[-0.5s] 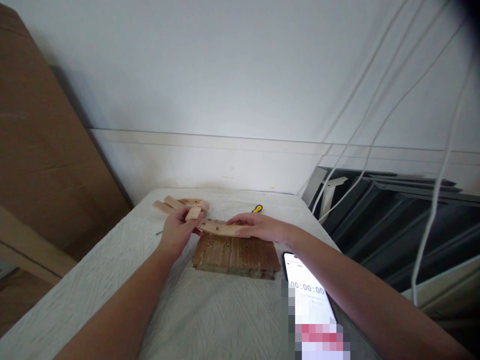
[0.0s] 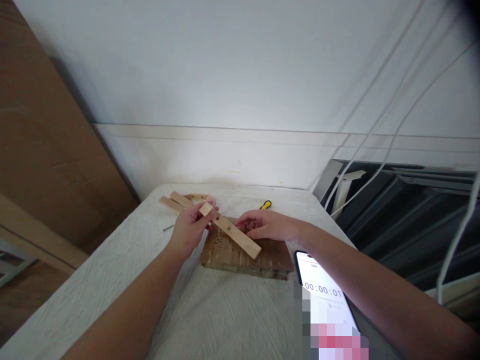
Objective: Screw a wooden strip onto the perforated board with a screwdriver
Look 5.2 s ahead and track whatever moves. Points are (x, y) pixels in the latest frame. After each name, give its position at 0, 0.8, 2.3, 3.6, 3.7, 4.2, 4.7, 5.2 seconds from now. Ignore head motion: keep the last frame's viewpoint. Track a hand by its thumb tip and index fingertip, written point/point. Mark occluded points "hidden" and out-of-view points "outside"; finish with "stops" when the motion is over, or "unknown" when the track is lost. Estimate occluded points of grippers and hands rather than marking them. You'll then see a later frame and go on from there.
curved light wooden strip with holes: (231, 230) (225, 232) (216, 245) stops
yellow and black screwdriver: (265, 206) (265, 206) (265, 206) (265, 208) (265, 209) (267, 207) (274, 185) (237, 171)
metal screw: hidden hidden hidden hidden hidden hidden (211, 216) (243, 252)
left hand: (219, 210)/(218, 205) (221, 215)/(220, 209) (220, 223)/(223, 221) (173, 225)/(173, 228) (184, 217)/(185, 219) (205, 210)/(210, 211) (207, 221)/(217, 222) (216, 224)/(218, 228)
right hand: (246, 238)/(234, 229) (243, 245)/(226, 238) (239, 239)/(217, 235) (271, 210)/(266, 206) (270, 211)/(266, 206) (271, 210)/(267, 205) (285, 183)/(281, 182) (243, 164)/(240, 159)

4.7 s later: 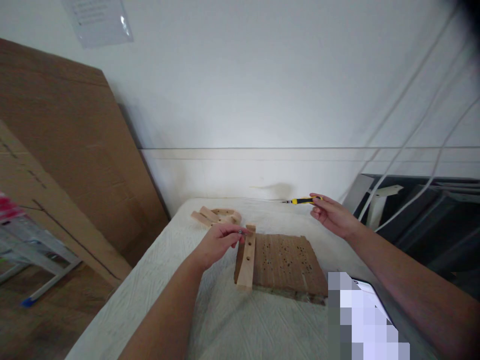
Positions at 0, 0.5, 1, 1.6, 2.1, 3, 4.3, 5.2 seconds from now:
yellow and black screwdriver: (301, 201) (274, 193) (285, 220) (272, 247) (267, 229) (273, 238) (275, 245) (270, 218)
metal screw: (244, 231) (277, 269) (277, 269) (272, 270) (249, 244) (254, 239) stops
left hand: (241, 236)/(249, 237) (250, 239)/(251, 244) (247, 248)/(252, 248) (251, 250)/(252, 251) (258, 247)/(258, 243) (256, 242)/(257, 246) (251, 238)/(252, 239) (253, 243)/(254, 244)
right hand: (313, 200)/(308, 198) (280, 187)/(275, 181) (283, 235)/(279, 246) (275, 264)/(274, 274) (257, 244)/(254, 245) (259, 238)/(252, 240) (266, 227)/(252, 214) (269, 216)/(263, 208)

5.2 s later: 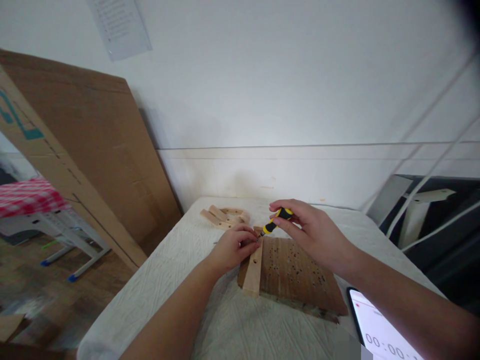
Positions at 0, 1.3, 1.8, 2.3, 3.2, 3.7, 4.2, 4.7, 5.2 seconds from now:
yellow and black screwdriver: (275, 221) (272, 227) (271, 226) (268, 224) (267, 227) (264, 227) (252, 222) (262, 228) (261, 228)
right hand: (275, 218)/(268, 209) (273, 224)/(267, 215) (275, 221)/(267, 215) (276, 220)/(268, 210) (274, 223)/(266, 215) (270, 227)/(262, 213) (253, 211)/(245, 211) (271, 222)/(257, 219) (265, 224)/(259, 211)

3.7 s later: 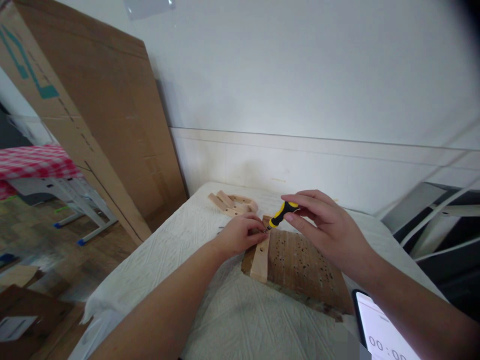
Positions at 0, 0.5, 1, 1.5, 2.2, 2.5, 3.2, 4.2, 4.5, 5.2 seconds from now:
yellow and black screwdriver: (280, 215) (267, 209) (277, 215) (276, 216) (275, 210) (275, 209) (278, 208) stops
right hand: (287, 215)/(278, 201) (269, 197)/(261, 196) (289, 211)/(273, 205) (281, 212)/(274, 199) (280, 204)/(270, 190) (282, 202)/(271, 193) (284, 199)/(275, 191) (288, 198)/(276, 192) (285, 196)/(278, 189) (289, 197)/(275, 190)

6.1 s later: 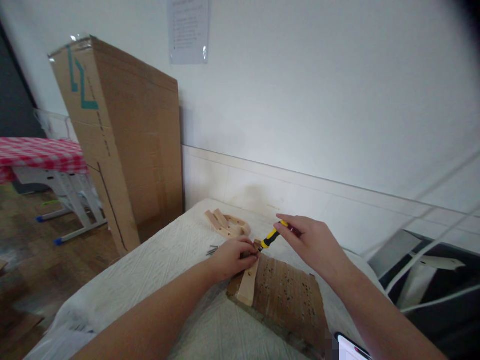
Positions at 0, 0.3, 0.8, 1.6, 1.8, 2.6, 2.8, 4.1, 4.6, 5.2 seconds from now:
left hand: (259, 259)/(261, 262) (258, 259)/(260, 262) (259, 259)/(260, 263) (258, 259)/(261, 262) (259, 259)/(262, 261) (259, 259)/(260, 262) (258, 259)/(260, 263) (258, 259)/(261, 261) (259, 259)/(261, 261) (249, 257)/(260, 261)
right hand: (276, 225)/(273, 223) (277, 229)/(271, 224) (276, 230)/(266, 218) (273, 228)/(278, 233) (277, 229)/(269, 215) (270, 229)/(273, 231) (273, 231)/(264, 220) (271, 229)/(283, 241) (278, 228)/(280, 235) (276, 227)/(272, 221)

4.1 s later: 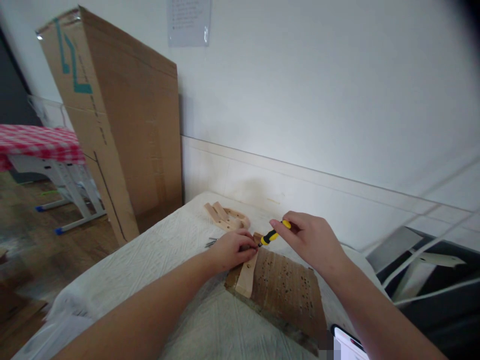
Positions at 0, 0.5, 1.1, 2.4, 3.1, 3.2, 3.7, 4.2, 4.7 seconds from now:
yellow and black screwdriver: (272, 235) (273, 233) (272, 229) (270, 228) (266, 227) (269, 229) (272, 234) (268, 227) (265, 226)
left hand: (257, 252)/(260, 254) (258, 252)/(260, 254) (248, 250)/(259, 254) (246, 268)/(262, 255) (254, 271)/(261, 255) (254, 270)/(262, 251) (254, 268)/(262, 253) (262, 248)/(258, 247) (260, 244)/(258, 240)
right hand: (271, 222)/(283, 234) (278, 221)/(280, 229) (277, 220)/(272, 214) (276, 221)/(271, 214) (263, 213)/(272, 220) (267, 211)/(270, 215) (272, 219)/(281, 234) (269, 220)/(261, 207) (261, 225)/(258, 210)

